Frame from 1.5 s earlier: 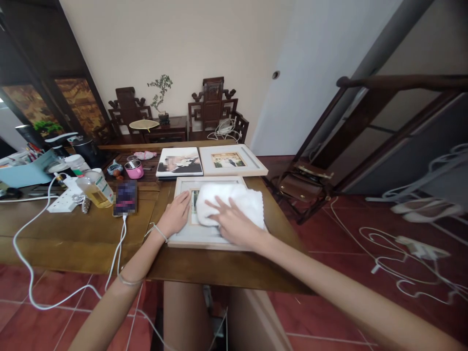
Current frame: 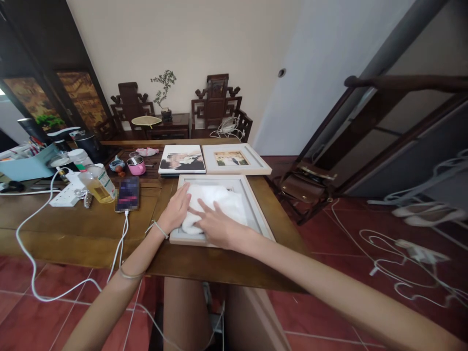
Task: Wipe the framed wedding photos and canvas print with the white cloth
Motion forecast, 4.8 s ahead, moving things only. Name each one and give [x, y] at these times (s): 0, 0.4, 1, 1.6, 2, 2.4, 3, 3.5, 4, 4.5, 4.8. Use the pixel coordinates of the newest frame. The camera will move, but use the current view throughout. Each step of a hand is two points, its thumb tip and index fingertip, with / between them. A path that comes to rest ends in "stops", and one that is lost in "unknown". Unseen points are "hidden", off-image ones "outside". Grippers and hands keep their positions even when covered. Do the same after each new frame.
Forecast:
white fluffy cloth: [214, 208] [266, 215] [207, 179] [259, 203] [251, 198] [243, 188] [244, 188] [255, 230] [243, 179] [250, 230] [243, 198]
left hand: [190, 194]/[191, 183] [193, 203]/[196, 192] [192, 204]/[196, 195] [191, 203]/[195, 192] stops
right hand: [211, 231]/[193, 228] [263, 239]/[240, 236] [201, 191]/[190, 190] [255, 223]/[235, 219] [249, 217]/[230, 205] [239, 203]/[224, 196] [238, 204]/[223, 192] [267, 256]/[231, 252] [236, 195]/[222, 184] [260, 255]/[227, 254] [237, 215]/[218, 204]

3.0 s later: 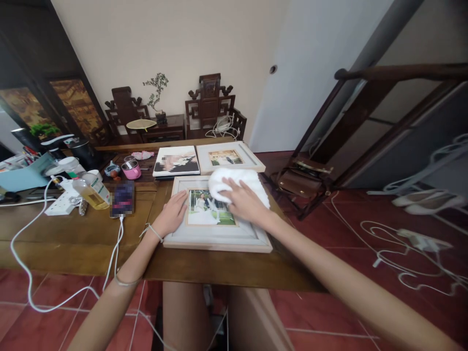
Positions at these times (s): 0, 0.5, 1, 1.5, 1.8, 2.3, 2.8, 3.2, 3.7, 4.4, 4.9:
white fluffy cloth: [238, 187] [248, 230] [237, 179] [244, 231] [237, 198] [240, 217] [227, 183] [221, 207] [229, 195] [224, 218] [236, 180]
right hand: [233, 204]/[218, 193] [261, 256]/[226, 254] [230, 195]/[217, 185] [254, 255]/[222, 255] [232, 215]/[213, 205] [246, 237]/[218, 237] [222, 199]/[205, 191] [223, 224]/[200, 223] [224, 213]/[205, 205] [229, 240]/[205, 242] [231, 198]/[216, 189]

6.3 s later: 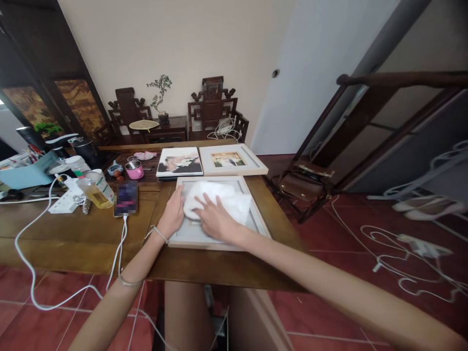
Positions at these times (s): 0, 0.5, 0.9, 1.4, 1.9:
white fluffy cloth: [217, 202] [209, 211] [267, 217] [202, 181] [267, 213]
left hand: [185, 197]/[186, 186] [179, 191]/[187, 189] [190, 205]/[195, 196] [184, 208]/[196, 198] [182, 208]/[191, 193]
right hand: [205, 219]/[192, 210] [208, 234]/[190, 234] [263, 236]/[240, 236] [200, 194]/[187, 193] [276, 239]/[252, 242]

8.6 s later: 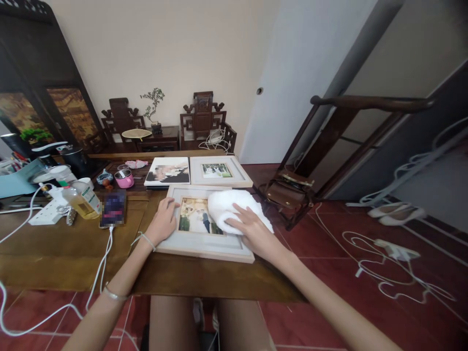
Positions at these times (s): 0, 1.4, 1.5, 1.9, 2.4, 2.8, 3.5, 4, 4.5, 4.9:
white fluffy cloth: [237, 211] [226, 193] [227, 198] [230, 215] [216, 189] [243, 210] [234, 195] [244, 220] [251, 232] [209, 233]
left hand: [171, 217]/[180, 207] [170, 215]/[180, 201] [170, 215]/[179, 200] [171, 215]/[180, 203] [169, 217]/[182, 202] [169, 216]/[181, 202] [173, 214]/[181, 201] [178, 211]/[184, 203] [174, 212]/[184, 202] [179, 210]/[185, 202]
right hand: [251, 233]/[223, 222] [225, 207]/[210, 200] [226, 213]/[211, 207] [245, 235]/[214, 221] [216, 202]/[202, 199] [252, 227]/[228, 228] [231, 210]/[217, 202] [241, 238]/[221, 225] [257, 255]/[234, 250] [202, 259]/[189, 250]

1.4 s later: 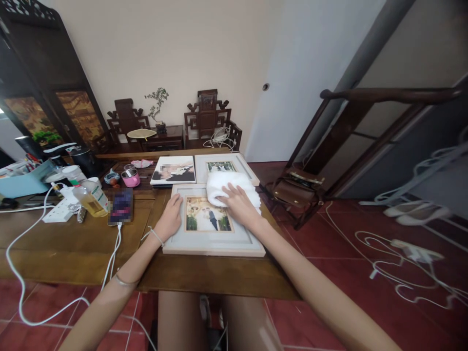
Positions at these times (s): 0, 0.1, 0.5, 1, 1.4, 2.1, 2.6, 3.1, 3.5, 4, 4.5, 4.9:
white fluffy cloth: [232, 191] [233, 196] [237, 212] [222, 187] [249, 208] [240, 193] [251, 218] [258, 229] [215, 230] [254, 232] [229, 197] [204, 188]
left hand: [176, 213]/[185, 199] [176, 213]/[185, 198] [177, 213]/[185, 201] [175, 215]/[187, 201] [175, 214]/[186, 201] [179, 212]/[187, 199] [184, 209]/[190, 201] [179, 210]/[190, 200] [184, 208]/[190, 200] [186, 209]/[191, 201] [184, 210]/[190, 201] [178, 215]/[192, 204]
right hand: [231, 205]/[216, 198] [232, 211]/[217, 205] [252, 233]/[220, 219] [222, 200]/[208, 197] [259, 225]/[234, 226] [237, 208]/[223, 200] [248, 236]/[227, 223] [264, 253]/[240, 248] [208, 256]/[195, 247] [248, 260]/[229, 249] [219, 212]/[207, 204] [193, 202]/[189, 197]

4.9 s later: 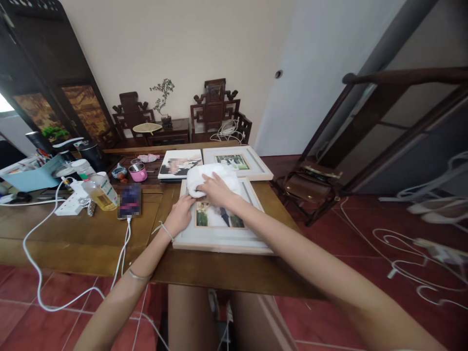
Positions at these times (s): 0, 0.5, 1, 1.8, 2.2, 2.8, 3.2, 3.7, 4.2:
white fluffy cloth: [213, 181] [261, 194] [259, 196] [257, 226] [241, 184] [251, 211] [246, 191] [247, 217] [245, 203]
left hand: [186, 209]/[200, 198] [185, 209]/[199, 195] [192, 206]/[199, 195] stops
right hand: [201, 196]/[197, 192] [270, 210]/[246, 208] [258, 211]/[239, 202] [262, 252]/[231, 236] [241, 201]/[224, 195] [253, 234]/[229, 221] [245, 208]/[228, 202] [248, 238]/[222, 226] [247, 222]/[223, 217]

